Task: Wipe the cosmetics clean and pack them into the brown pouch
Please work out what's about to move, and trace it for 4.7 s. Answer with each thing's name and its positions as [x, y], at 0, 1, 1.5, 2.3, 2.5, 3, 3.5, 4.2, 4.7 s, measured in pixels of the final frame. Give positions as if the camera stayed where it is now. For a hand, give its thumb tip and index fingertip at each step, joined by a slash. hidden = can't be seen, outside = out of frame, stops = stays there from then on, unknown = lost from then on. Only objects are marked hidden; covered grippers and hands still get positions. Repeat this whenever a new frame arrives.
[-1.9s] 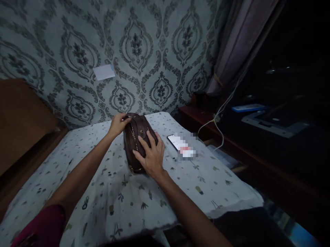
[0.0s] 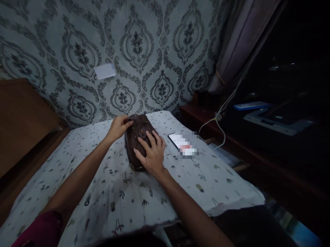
right hand: [136, 148]/[138, 138] [138, 149]/[141, 139] [139, 149]/[141, 138] [139, 148]/[138, 140] [140, 148]/[138, 140] [143, 153]/[146, 140] [144, 154]/[145, 143] stops

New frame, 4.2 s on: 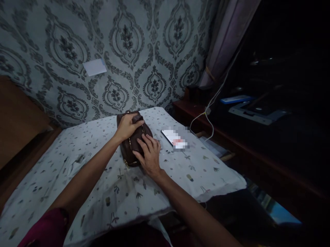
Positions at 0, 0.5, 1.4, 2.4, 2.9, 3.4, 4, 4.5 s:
left hand: [143, 121]/[139, 124] [141, 122]/[139, 123] [126, 126]/[121, 130] [142, 127]/[142, 124] [142, 124]/[141, 124] [145, 127]/[141, 131] [131, 129]/[129, 130] [127, 131]/[124, 135]
right hand: [134, 150]/[136, 139] [135, 149]/[136, 138] [132, 149]/[128, 139] [135, 151]/[135, 143] [134, 150]/[137, 143] [133, 149]/[137, 144] [136, 150]/[136, 142] [136, 150]/[130, 143]

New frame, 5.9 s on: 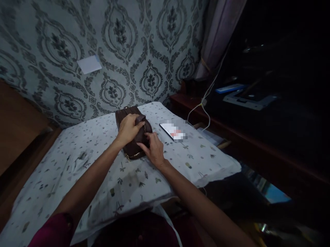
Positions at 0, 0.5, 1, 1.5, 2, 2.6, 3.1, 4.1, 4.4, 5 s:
left hand: [142, 122]/[142, 123] [145, 128]/[144, 132] [132, 125]/[131, 126] [128, 127]/[127, 130] [129, 130]/[126, 133] [130, 133]/[130, 134] [145, 129]/[144, 129] [146, 130]/[143, 134] [146, 132]/[143, 136] [133, 131]/[135, 129]
right hand: [137, 143]/[142, 135] [137, 143]/[142, 135] [137, 144]/[137, 137] [135, 145]/[131, 139] [135, 144]/[130, 138] [136, 144]/[131, 139] [143, 142]/[150, 137] [141, 141]/[150, 138] stops

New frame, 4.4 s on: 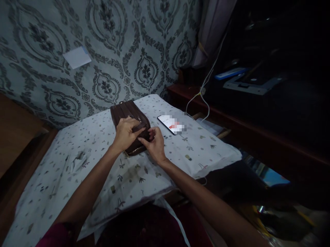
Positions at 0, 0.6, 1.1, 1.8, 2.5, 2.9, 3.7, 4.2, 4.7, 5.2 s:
left hand: [143, 127]/[140, 132] [128, 127]/[130, 125] [125, 128]/[124, 130] [124, 129]/[123, 132] [128, 134]/[126, 139] [130, 134]/[131, 131] [143, 126]/[143, 126] [144, 128]/[143, 131] [144, 130]/[143, 133] [128, 131]/[127, 135]
right hand: [138, 137]/[148, 132] [140, 137]/[145, 133] [132, 139]/[128, 137] [134, 137]/[129, 134] [135, 139]/[129, 136] [139, 139]/[135, 137] [141, 135]/[150, 127] [142, 135]/[150, 128] [142, 134]/[150, 128] [136, 138]/[150, 127]

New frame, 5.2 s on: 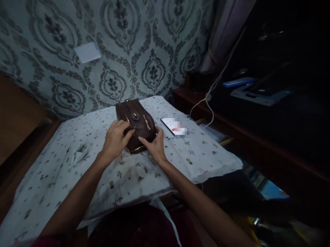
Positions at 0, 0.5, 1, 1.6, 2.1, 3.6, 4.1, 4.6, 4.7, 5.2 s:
left hand: [132, 129]/[131, 133] [129, 132]/[131, 134] [130, 132]/[132, 136] [131, 135]/[133, 138] [138, 136]/[139, 131] [151, 132]/[151, 135] [148, 135]/[151, 134] [133, 133]/[131, 136] stops
right hand: [139, 137]/[153, 127] [137, 138]/[152, 127] [135, 137]/[152, 127] [135, 138]/[152, 127] [141, 136]/[151, 127] [147, 133]/[151, 129] [147, 134]/[151, 128] [138, 139]/[151, 128] stops

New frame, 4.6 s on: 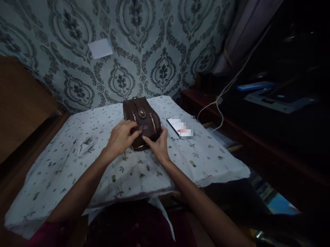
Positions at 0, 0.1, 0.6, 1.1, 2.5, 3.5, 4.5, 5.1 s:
left hand: [139, 130]/[138, 133] [139, 131]/[137, 133] [138, 130]/[136, 134] [137, 130]/[135, 134] [137, 139]/[141, 136] [137, 142]/[142, 140] [154, 145]/[160, 141] [154, 143]/[158, 141]
right hand: [144, 136]/[157, 126] [143, 136]/[158, 126] [142, 135]/[158, 126] [145, 131]/[159, 118] [143, 135]/[159, 117] [143, 135]/[159, 118] [153, 135]/[160, 117] [154, 135]/[159, 117]

